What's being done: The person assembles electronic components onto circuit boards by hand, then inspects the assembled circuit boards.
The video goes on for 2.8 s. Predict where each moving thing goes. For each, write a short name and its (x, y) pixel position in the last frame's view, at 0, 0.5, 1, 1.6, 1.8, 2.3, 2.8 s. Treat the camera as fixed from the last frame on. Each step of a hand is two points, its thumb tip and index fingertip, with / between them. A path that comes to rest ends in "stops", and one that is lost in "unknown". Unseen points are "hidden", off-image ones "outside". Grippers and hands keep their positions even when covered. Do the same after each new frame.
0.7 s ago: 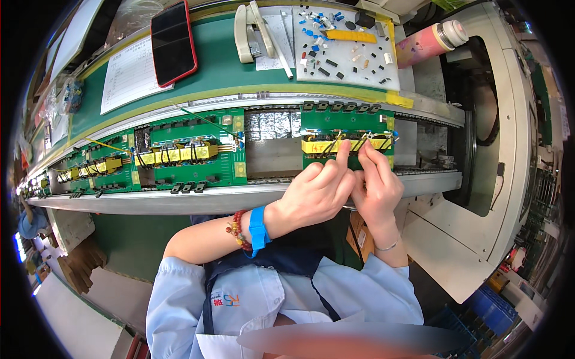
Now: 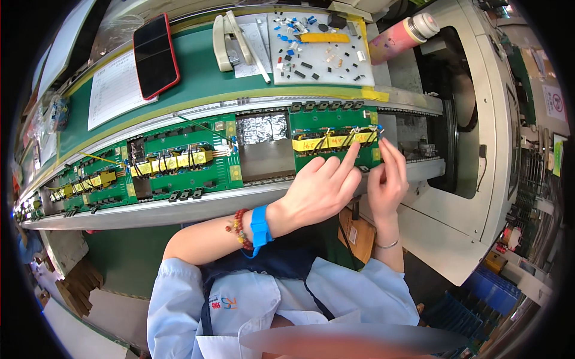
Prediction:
green circuit board with yellow transformers: (335, 138) (335, 138) (335, 138) (335, 138) (353, 141) (389, 137) (402, 137)
left hand: (340, 181)/(344, 176) (355, 173)/(361, 162) (354, 175)/(359, 166) (322, 194)/(323, 175) (326, 185)/(320, 164) (367, 185)/(362, 166) (357, 212)/(364, 194)
right hand: (379, 165)/(380, 144) (373, 157)/(375, 144) (375, 158)/(379, 148) (416, 136)/(412, 121) (389, 93)/(384, 84) (384, 95)/(381, 87) (388, 97)/(389, 96)

